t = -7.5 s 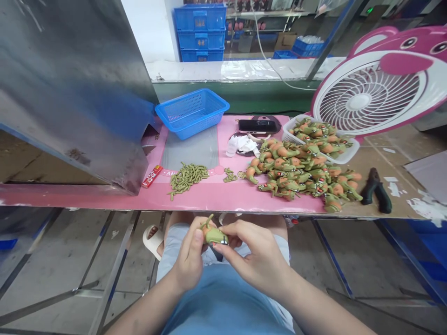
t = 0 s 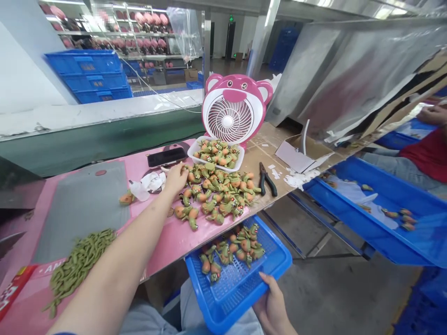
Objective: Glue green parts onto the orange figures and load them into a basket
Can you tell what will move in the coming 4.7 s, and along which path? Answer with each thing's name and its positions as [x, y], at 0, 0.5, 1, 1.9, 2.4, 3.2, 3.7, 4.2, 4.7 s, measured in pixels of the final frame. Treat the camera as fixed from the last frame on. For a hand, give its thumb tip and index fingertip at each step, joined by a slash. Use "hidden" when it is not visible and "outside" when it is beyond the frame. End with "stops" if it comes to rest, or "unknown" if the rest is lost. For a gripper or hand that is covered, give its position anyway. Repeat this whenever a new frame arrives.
blue plastic basket: [237, 268] [239, 268] [240, 268] [251, 262] [249, 260] [260, 255] [265, 255] [258, 250] [259, 251]
pile of orange and green figures: [217, 193] [223, 205] [230, 219] [236, 223] [252, 238] [256, 232] [268, 237] [262, 232] [259, 237]
left hand: [186, 171]/[188, 166] [197, 189]/[198, 186] [217, 212]/[218, 211] [210, 178]/[210, 177] [241, 226]/[240, 218] [231, 181]/[229, 174] [255, 213]/[256, 205] [257, 178]/[258, 166] [262, 194]/[265, 190]

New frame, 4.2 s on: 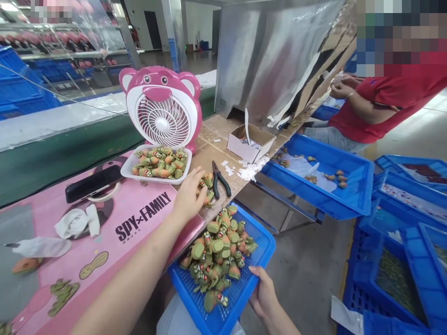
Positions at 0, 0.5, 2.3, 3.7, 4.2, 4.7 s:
blue plastic basket: [221, 267] [222, 267] [230, 277] [154, 241] stops
pile of orange and green figures: [217, 251] [217, 254] [224, 266] [151, 234] [153, 237] [152, 237]
white tray of figures: [157, 164] [157, 164] [157, 164] [157, 164] [156, 169] [135, 158]
black pliers: [219, 180] [219, 180] [219, 180] [217, 184] [210, 169] hidden
left hand: [204, 188]/[204, 174] [215, 202]/[219, 196] [153, 334]/[148, 282] [91, 266]/[96, 235] [89, 265]/[91, 241] [90, 263]/[91, 245]
right hand: [247, 266]/[236, 255] [248, 265]/[237, 256] [272, 287]/[257, 259] [200, 170]/[201, 175] [181, 157]/[180, 163] [168, 147]/[168, 145]

